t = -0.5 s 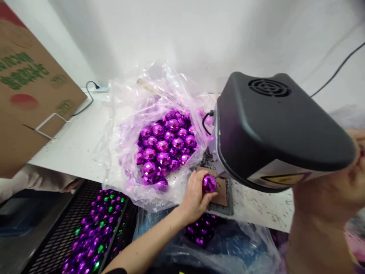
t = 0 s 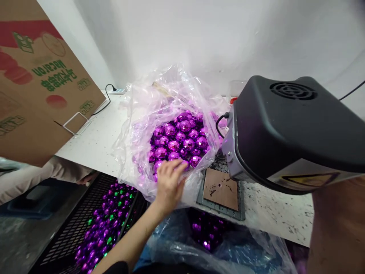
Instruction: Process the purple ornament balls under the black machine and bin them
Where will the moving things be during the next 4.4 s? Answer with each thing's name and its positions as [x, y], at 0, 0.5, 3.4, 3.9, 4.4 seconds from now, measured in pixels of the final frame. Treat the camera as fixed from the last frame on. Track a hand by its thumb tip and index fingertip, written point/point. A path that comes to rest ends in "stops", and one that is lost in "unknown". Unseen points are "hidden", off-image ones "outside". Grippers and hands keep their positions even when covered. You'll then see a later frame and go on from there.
purple faceted ornament ball: hidden [197, 178] [224, 184] hidden hidden
left hand: [186, 176]/[189, 164] [191, 174]/[198, 164] [228, 191]/[226, 176] [205, 182]/[209, 168] [200, 162]/[196, 150]

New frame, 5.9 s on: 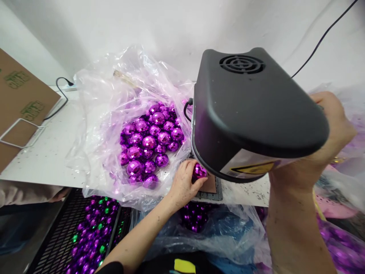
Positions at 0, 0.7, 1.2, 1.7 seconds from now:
right hand: [300, 100]/[278, 116] [302, 103]/[278, 114] [293, 140]/[282, 142] unknown

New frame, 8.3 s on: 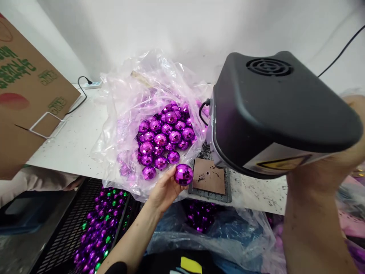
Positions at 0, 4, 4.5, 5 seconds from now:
purple faceted ornament ball: [184, 174] [208, 190] hidden hidden
purple faceted ornament ball: [173, 158] [173, 158] [176, 156] [194, 167]
left hand: [176, 165]/[185, 166] [212, 198]/[214, 179] [177, 160]/[178, 149] [193, 167]/[195, 155]

